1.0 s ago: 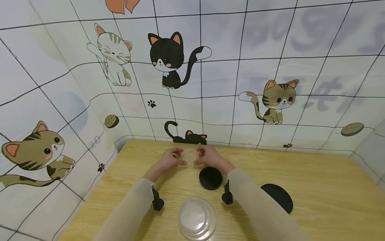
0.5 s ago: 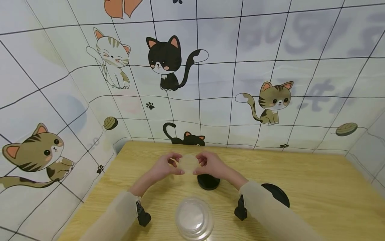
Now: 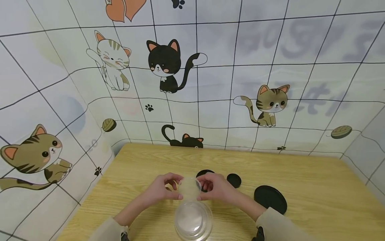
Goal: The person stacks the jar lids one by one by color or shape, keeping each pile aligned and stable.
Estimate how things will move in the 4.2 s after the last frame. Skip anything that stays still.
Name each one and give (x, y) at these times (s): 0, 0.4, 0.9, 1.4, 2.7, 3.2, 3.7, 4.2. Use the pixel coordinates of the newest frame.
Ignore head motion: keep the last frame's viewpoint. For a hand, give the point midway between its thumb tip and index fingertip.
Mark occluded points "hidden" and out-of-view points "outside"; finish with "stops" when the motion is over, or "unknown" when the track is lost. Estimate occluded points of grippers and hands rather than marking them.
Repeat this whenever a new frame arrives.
small clear plastic lid: (189, 189) (190, 205) (189, 213) (189, 213) (191, 214) (194, 219) stops
left hand: (185, 188) (186, 206) (184, 216) (184, 216) (186, 212) (200, 200) (213, 197) (239, 196)
right hand: (199, 189) (201, 206) (199, 215) (198, 215) (203, 209) (217, 202) (235, 192) (261, 195)

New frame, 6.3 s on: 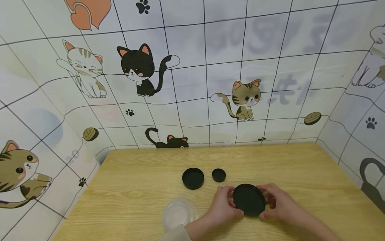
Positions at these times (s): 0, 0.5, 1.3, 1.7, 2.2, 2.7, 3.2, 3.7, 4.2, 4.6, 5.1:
large black lid: (249, 199) (238, 212) (233, 218) stops
medium black lid: (193, 178) (193, 178) (193, 178) (193, 178) (193, 178) (193, 178) (193, 178) (192, 178) (192, 176) (195, 175) (210, 187)
left hand: (243, 202) (233, 215) (230, 214) (209, 188) (180, 164) (180, 169) (186, 178) (187, 179) (187, 178) (189, 176) (202, 187)
right hand: (259, 202) (250, 214) (249, 213) (237, 190) (216, 170) (203, 171) (202, 174) (202, 177) (200, 175) (204, 174) (220, 186)

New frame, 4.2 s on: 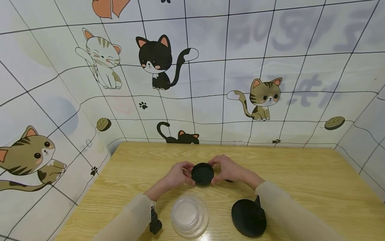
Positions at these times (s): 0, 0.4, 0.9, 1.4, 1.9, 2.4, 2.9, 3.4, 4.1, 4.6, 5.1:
medium black lid: (203, 174) (207, 173) (223, 188) (241, 203) (249, 211) (249, 215) stops
left hand: (197, 176) (201, 174) (215, 187) (232, 201) (240, 211) (241, 216) (241, 218) (241, 218) (232, 179) (226, 172) (229, 177)
right hand: (211, 174) (216, 173) (233, 187) (251, 203) (259, 212) (259, 217) (259, 220) (258, 220) (246, 184) (237, 176) (236, 178)

